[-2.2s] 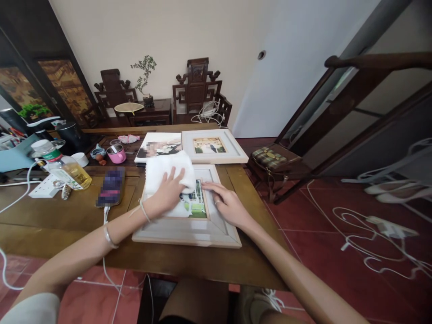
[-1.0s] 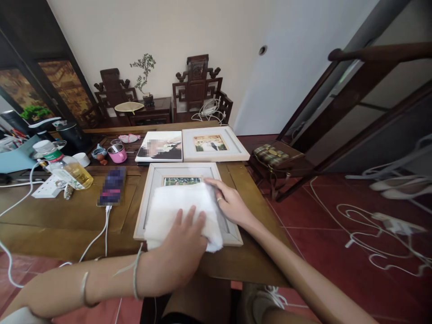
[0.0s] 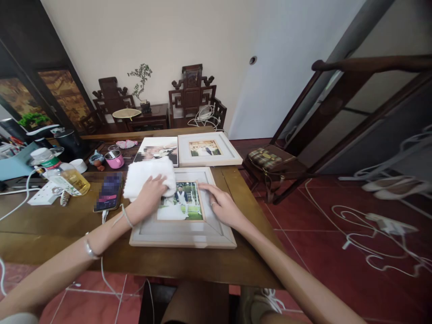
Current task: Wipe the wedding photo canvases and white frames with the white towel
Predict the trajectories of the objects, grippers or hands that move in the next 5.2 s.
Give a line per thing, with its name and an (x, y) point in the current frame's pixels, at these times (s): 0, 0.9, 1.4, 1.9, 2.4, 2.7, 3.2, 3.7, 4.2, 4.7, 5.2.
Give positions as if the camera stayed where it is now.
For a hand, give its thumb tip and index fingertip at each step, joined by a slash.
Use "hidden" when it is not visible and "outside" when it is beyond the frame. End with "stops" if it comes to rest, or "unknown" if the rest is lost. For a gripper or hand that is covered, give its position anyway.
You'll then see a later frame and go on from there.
white towel: (150, 179) (162, 192) (172, 200) (183, 214) (177, 189) (161, 215) (147, 172) (159, 231) (165, 186) (170, 201) (178, 211)
left hand: (158, 192)/(167, 193) (166, 214)/(175, 210) (185, 223)/(192, 212) (197, 244)/(200, 232) (186, 212)/(194, 206) (167, 248)/(177, 240) (148, 192)/(161, 188) (160, 271)/(180, 257) (168, 205)/(182, 199) (176, 226)/(190, 216) (190, 237)/(194, 227)
right hand: (213, 201)/(197, 188) (213, 201)/(198, 188) (212, 200)/(198, 189) (207, 193)/(200, 187) (206, 193)/(200, 182) (206, 195)/(198, 186) (210, 198)/(198, 187) (210, 199)/(197, 187) (211, 200)/(197, 187) (212, 200)/(197, 189) (205, 192)/(195, 186)

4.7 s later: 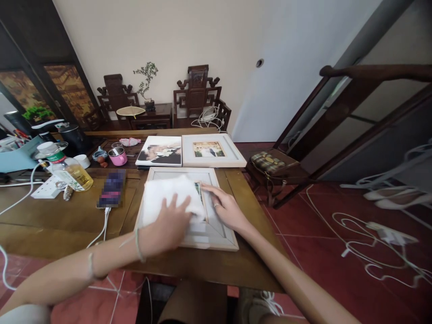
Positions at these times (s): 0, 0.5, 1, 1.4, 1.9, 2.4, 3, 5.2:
white towel: (172, 200) (180, 210) (185, 193) (145, 209) (182, 208) (158, 201) (141, 206) (138, 203)
white frame with green garden wedding photo: (184, 203) (184, 203) (184, 203) (184, 203) (181, 207) (181, 205) (214, 211) (224, 155)
white frame with golden wedding photo: (209, 149) (209, 149) (209, 149) (209, 149) (209, 149) (209, 149) (209, 149) (210, 215)
left hand: (178, 225)/(192, 215) (192, 236)/(196, 227) (193, 218)/(202, 216) (155, 234)/(166, 233) (186, 231)/(195, 232) (152, 226)/(162, 228) (143, 225)/(150, 228) (197, 262)/(200, 258)
right hand: (214, 201)/(199, 189) (208, 193)/(198, 187) (211, 190)/(203, 181) (209, 192)/(211, 174) (219, 194)/(221, 182) (209, 215)/(227, 189) (255, 212)/(265, 202) (253, 158)/(248, 156)

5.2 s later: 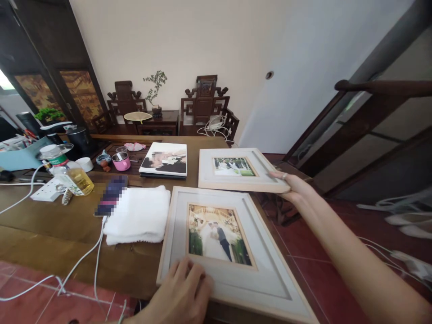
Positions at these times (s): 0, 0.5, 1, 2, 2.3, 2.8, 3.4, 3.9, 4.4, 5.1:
white towel: (138, 214) (138, 214) (138, 214) (138, 207) (154, 201) (145, 206) (146, 201) (154, 203) (155, 202) (149, 249)
white frame with green garden wedding photo: (234, 167) (219, 161) stops
white frame with golden wedding photo: (217, 235) (217, 231) (216, 224) (213, 224) (204, 223) (190, 221) stops
left hand: (200, 290)/(204, 285) (200, 285)/(207, 281) (196, 274)/(205, 269) (144, 223)/(149, 228) (154, 216)/(161, 221) (155, 225)/(164, 228) (154, 217)/(162, 216) (164, 222)/(172, 223) (165, 221)/(174, 215) (134, 287)/(172, 274)
right hand: (266, 172)/(259, 169) (246, 167)/(247, 164) (243, 165)/(244, 159) (248, 220)/(243, 203) (233, 219)/(223, 207) (215, 218)/(204, 202) (219, 219)/(205, 203) (213, 216)/(204, 200) (213, 218)/(203, 202) (222, 222)/(205, 202)

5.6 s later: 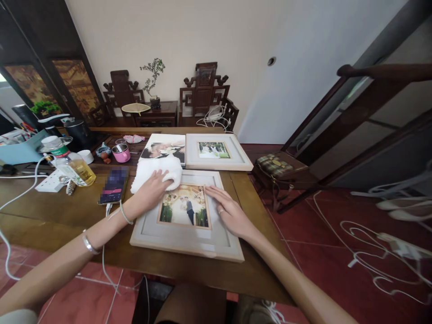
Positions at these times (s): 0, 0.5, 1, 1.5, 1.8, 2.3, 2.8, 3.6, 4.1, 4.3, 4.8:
white towel: (157, 175) (145, 228) (175, 177) (166, 176) (149, 195) (192, 226) (142, 219) (148, 222) (162, 175) (161, 189) (164, 194)
left hand: (161, 188)/(172, 183) (141, 256)/(165, 247) (187, 191)/(194, 190) (169, 189)/(179, 186) (147, 211)/(165, 208) (201, 261)/(209, 253) (143, 243)/(156, 248) (159, 247)/(171, 246) (172, 191)/(178, 187) (171, 208)/(178, 206) (176, 215)/(183, 211)

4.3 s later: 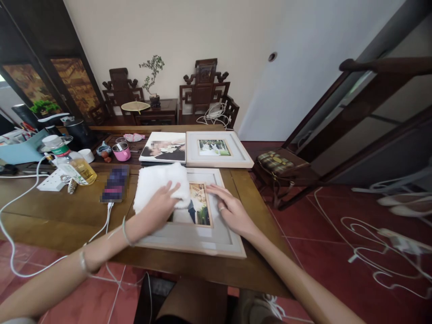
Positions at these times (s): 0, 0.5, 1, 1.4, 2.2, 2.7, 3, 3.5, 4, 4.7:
white towel: (162, 187) (165, 192) (167, 208) (176, 190) (176, 196) (169, 203) (164, 218) (161, 197) (189, 186) (171, 196)
left hand: (172, 206)/(179, 204) (177, 212)/(184, 208) (178, 236)/(186, 233) (185, 211)/(193, 205) (186, 219)/(193, 213) (177, 229)/(187, 222) (175, 245)/(184, 241) (170, 223)/(177, 217) (202, 206)/(205, 202) (180, 218)/(188, 211)
right hand: (220, 206)/(204, 191) (219, 206)/(204, 191) (217, 202)/(203, 189) (215, 200)/(203, 188) (217, 202)/(204, 189) (219, 203)/(204, 189) (219, 203)/(204, 189) (219, 202)/(204, 188) (218, 194)/(210, 180) (214, 201)/(203, 188)

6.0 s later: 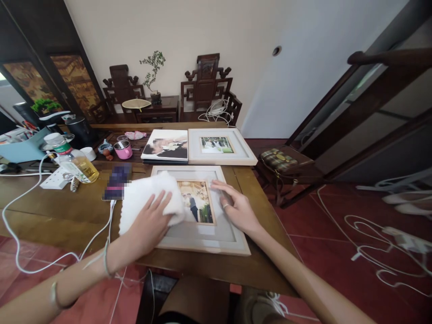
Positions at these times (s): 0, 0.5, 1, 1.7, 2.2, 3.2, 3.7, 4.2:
white towel: (152, 202) (150, 205) (156, 183) (147, 219) (159, 185) (154, 197) (189, 171) (150, 170)
left hand: (166, 225)/(171, 218) (164, 227)/(172, 224) (173, 199)/(176, 194) (158, 240)/(170, 234) (170, 201)/(178, 197) (170, 214)/(176, 212) (189, 183)/(194, 186) (154, 183)/(164, 183)

